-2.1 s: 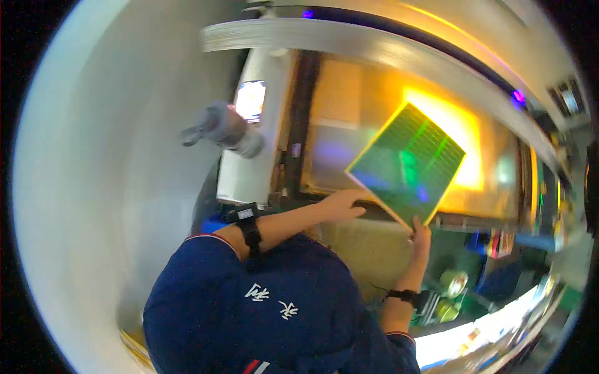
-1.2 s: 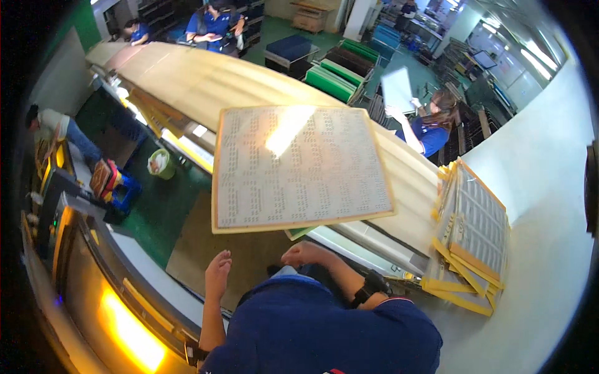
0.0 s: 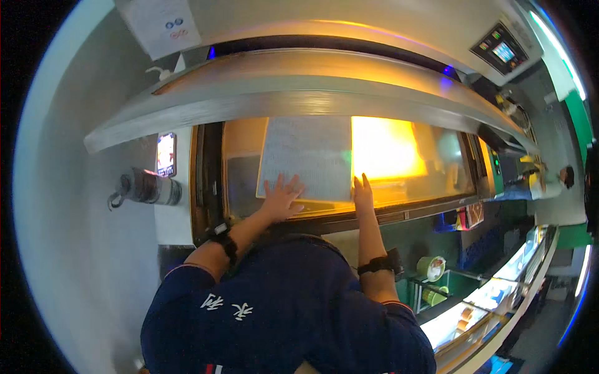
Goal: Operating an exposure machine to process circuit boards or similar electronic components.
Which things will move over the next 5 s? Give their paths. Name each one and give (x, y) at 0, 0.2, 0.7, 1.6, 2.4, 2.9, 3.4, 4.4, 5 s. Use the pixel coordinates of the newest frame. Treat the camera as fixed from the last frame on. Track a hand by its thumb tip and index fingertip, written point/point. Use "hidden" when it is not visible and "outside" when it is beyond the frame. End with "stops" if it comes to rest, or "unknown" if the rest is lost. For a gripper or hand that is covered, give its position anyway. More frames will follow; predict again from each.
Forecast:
gray patterned board with yellow edges: (307, 159) (292, 153) (285, 120) stops
yellow squeegee: hidden hidden hidden hidden hidden hidden hidden (443, 247) (280, 189)
metal-framed transparent exposure lid: (323, 86) (323, 86) (305, 153) (326, 143) stops
left hand: (300, 205)/(300, 182) (299, 185)/(298, 165) (303, 208)/(304, 200) (195, 156)/(176, 150) (277, 195)/(269, 174) (295, 219)/(269, 184) (286, 214)/(263, 186) (187, 215)/(177, 214) (179, 209)/(169, 208)
right hand: (351, 182)/(358, 173) (373, 176)/(401, 155) (446, 208)/(458, 202) (394, 246)/(404, 242) (386, 244)/(397, 241) (381, 253)/(383, 243) (383, 225)/(383, 215) (414, 277)/(420, 273) (334, 183)/(319, 172)

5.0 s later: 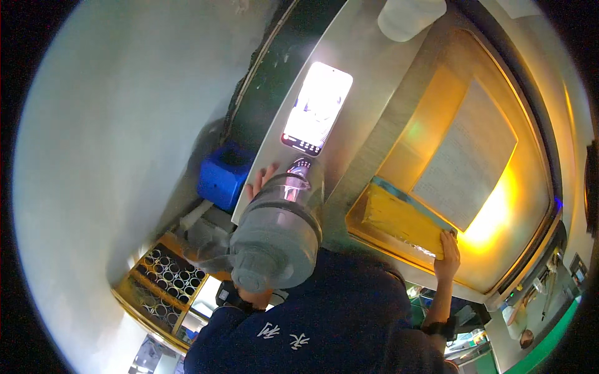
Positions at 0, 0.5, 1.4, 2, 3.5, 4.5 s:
yellow squeegee: (407, 219) (406, 213) (453, 200) (509, 107) (470, 178) (453, 254)
left hand: (294, 187)/(276, 169) (349, 266)/(351, 250) (421, 185)/(444, 171) (492, 84)/(489, 74) (450, 171)/(460, 160) (427, 263)/(439, 248)
right hand: (443, 252)/(444, 235) (442, 248)/(443, 233) (468, 222)/(474, 207) (508, 130)/(515, 112) (476, 207)/(479, 191) (496, 299)/(503, 299)

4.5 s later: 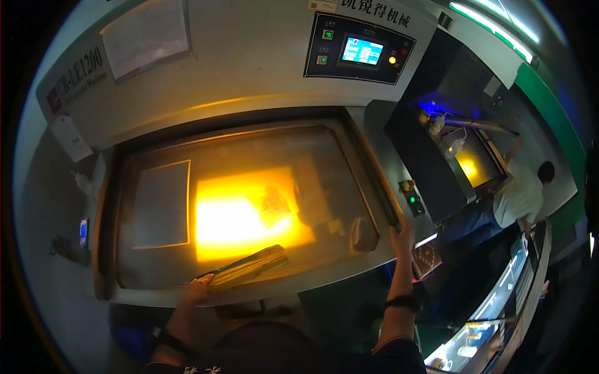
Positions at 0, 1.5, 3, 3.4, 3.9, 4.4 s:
yellow squeegee: (241, 268) (174, 172) (262, 268) (265, 271) stops
metal-framed transparent exposure lid: hidden hidden (169, 186) (169, 186) (157, 218) (132, 235)
left hand: (209, 292)/(212, 275) (170, 202)/(168, 198) (220, 361)/(209, 349) (212, 368)/(205, 361) (160, 354)/(157, 347) (140, 307)/(142, 297)
right hand: (393, 229)/(404, 217) (258, 326)/(280, 315) (298, 262)/(289, 257) (260, 259)/(255, 242) (235, 263)/(243, 252) (224, 309)/(250, 304)

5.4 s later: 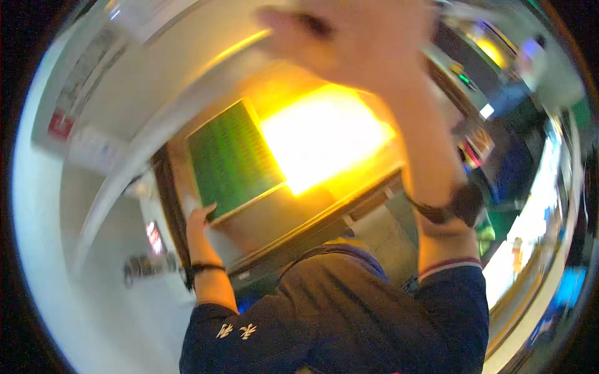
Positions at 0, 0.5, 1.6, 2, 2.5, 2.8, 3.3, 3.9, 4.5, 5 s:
green circuit board with yellow edges: (234, 161) (360, 281) outside outside hidden hidden hidden hidden hidden hidden
gray patterned board with yellow edges: hidden outside outside (403, 206) (236, 181) (229, 169) (243, 146) (236, 152) stops
metal-framed transparent exposure lid: (225, 65) (196, 89) (196, 89) (196, 89) (196, 89) (196, 89) (248, 59) (313, 142) (284, 150) (291, 147)
left hand: (222, 200)/(216, 206) (282, 253)/(290, 238) (423, 360)/(420, 357) (321, 219)/(330, 212) (269, 213)/(278, 213) (267, 214)/(256, 198) (260, 195)/(249, 181) (311, 271)/(319, 264) (177, 224)/(167, 227) (203, 217)/(192, 212)
right hand: (285, 18)/(335, 31) (386, 283)/(382, 275) outside (372, 356)/(375, 344) (321, 277)/(322, 261) (356, 180)/(372, 139) (371, 70)/(390, 48) (361, 213)/(362, 210) (381, 227)/(390, 221) (383, 230)/(391, 224)

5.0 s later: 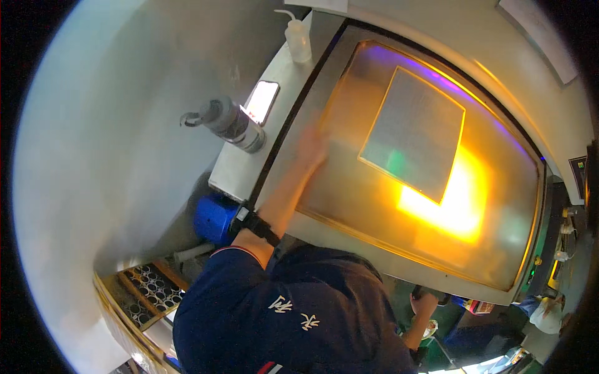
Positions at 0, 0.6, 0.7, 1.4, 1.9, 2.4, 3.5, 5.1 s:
yellow squeegee: hidden hidden hidden hidden (410, 325) (446, 279) (422, 88) (436, 165)
left hand: (328, 139)/(322, 122) (398, 220)/(404, 193) (397, 219)/(403, 191) unknown
right hand: (412, 294)/(419, 297) (399, 304)/(405, 295) (408, 292)/(416, 284) (428, 273)/(431, 267) (397, 335)/(397, 333) (452, 312)/(457, 300) (460, 115)/(453, 97) (460, 188)/(450, 168)

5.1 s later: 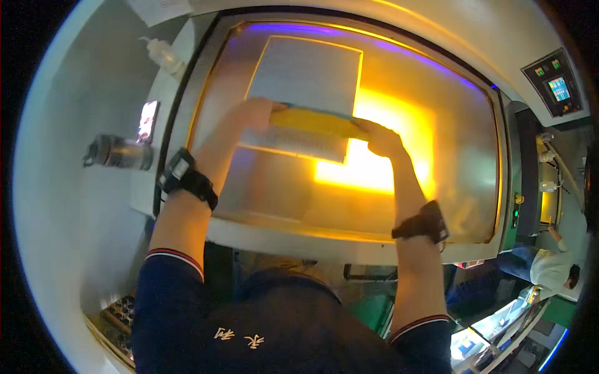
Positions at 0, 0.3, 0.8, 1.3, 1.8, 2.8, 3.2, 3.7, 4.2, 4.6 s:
yellow squeegee: (316, 122) (337, 50) (336, 64) (317, 209) (370, 215) (381, 220) (387, 219) (302, 133) (344, 139) (298, 200)
left hand: (269, 126)/(284, 106) (298, 48)/(315, 38) (293, 60)/(310, 48) (256, 215)/(275, 187) (319, 237)/(332, 210) (322, 241)/(340, 211) (338, 234)/(348, 210) (248, 135)/(258, 113) (313, 148)/(318, 138) (234, 165)/(238, 146)
right hand: (372, 138)/(353, 120) (384, 63)/(368, 48) (379, 81)/(367, 64) (355, 225)/(346, 203) (474, 208)/(479, 198) (502, 213)/(508, 210) (494, 214)/(499, 208) (398, 299)/(414, 299) (370, 236)/(404, 216) (364, 227)/(352, 205)

